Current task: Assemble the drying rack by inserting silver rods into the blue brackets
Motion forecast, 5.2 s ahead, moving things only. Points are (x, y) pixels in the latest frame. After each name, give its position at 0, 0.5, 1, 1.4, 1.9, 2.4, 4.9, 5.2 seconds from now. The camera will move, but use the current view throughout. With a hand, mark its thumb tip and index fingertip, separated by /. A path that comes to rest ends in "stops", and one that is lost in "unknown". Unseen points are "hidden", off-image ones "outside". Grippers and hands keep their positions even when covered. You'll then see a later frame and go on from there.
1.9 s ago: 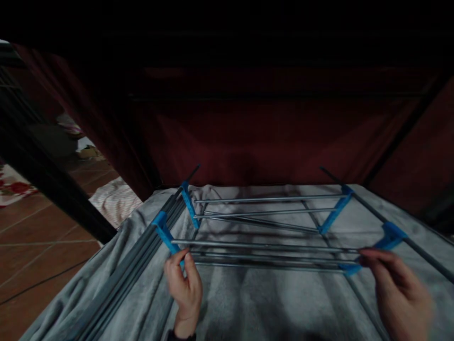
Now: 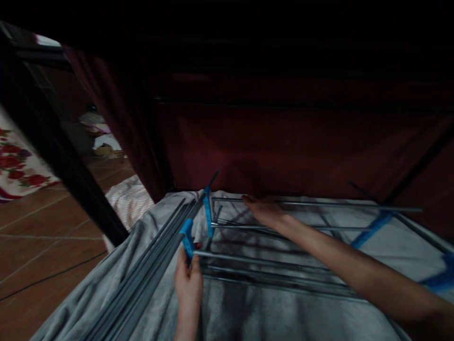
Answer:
silver rod: (305, 204) (288, 202) (305, 216) (304, 210) (296, 229) hidden hidden hidden
left hand: (200, 251)/(194, 242) (219, 274)/(218, 271) (218, 261)/(220, 258) (208, 260)/(209, 259) (189, 259)/(183, 259) (183, 257)/(179, 257) (198, 223)/(195, 224) (186, 263)/(182, 262)
right hand: (252, 205)/(242, 200) (251, 205)/(241, 202) (247, 214)/(243, 214) (245, 215)/(242, 216) (242, 225)/(241, 226) (248, 236)/(244, 234) (251, 219)/(245, 214) (276, 225)/(267, 212)

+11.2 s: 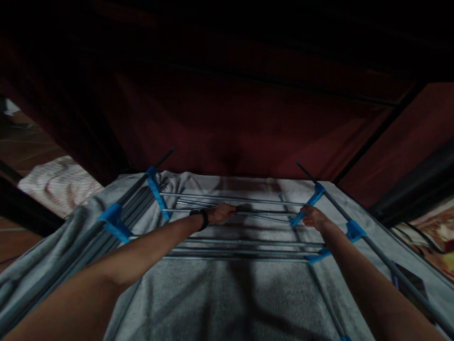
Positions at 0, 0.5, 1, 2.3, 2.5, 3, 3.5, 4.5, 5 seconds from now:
drying rack frame with blue brackets: (234, 238) (230, 241) (230, 241) (223, 235) (220, 233) (213, 234) (216, 233) (216, 237) (219, 237)
left hand: (234, 216)/(236, 219) (233, 217)/(237, 215) (223, 226)/(225, 226) (171, 210)/(169, 205) (171, 210)/(169, 206) (170, 211)/(168, 208) (170, 211)/(167, 206) (169, 217)/(170, 213) (168, 222)/(172, 215)
right hand: (303, 207)/(299, 211) (250, 221)/(243, 214) unknown

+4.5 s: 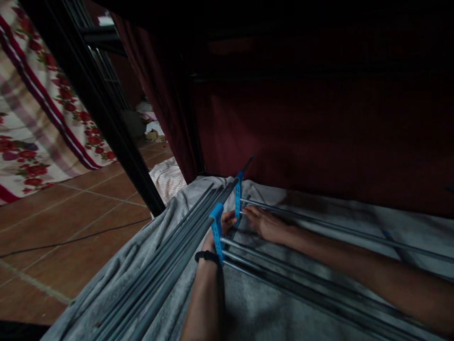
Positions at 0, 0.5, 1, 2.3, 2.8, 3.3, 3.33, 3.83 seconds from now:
drying rack frame with blue brackets: (294, 263) (295, 263) hidden (291, 264) (300, 262) (329, 268) stops
silver rod: (323, 244) (321, 235) stops
silver rod: hidden (314, 242) hidden (306, 249) (315, 247) (345, 254) (345, 254) hidden
right hand: (252, 227)/(243, 221) (280, 230)/(272, 223) unknown

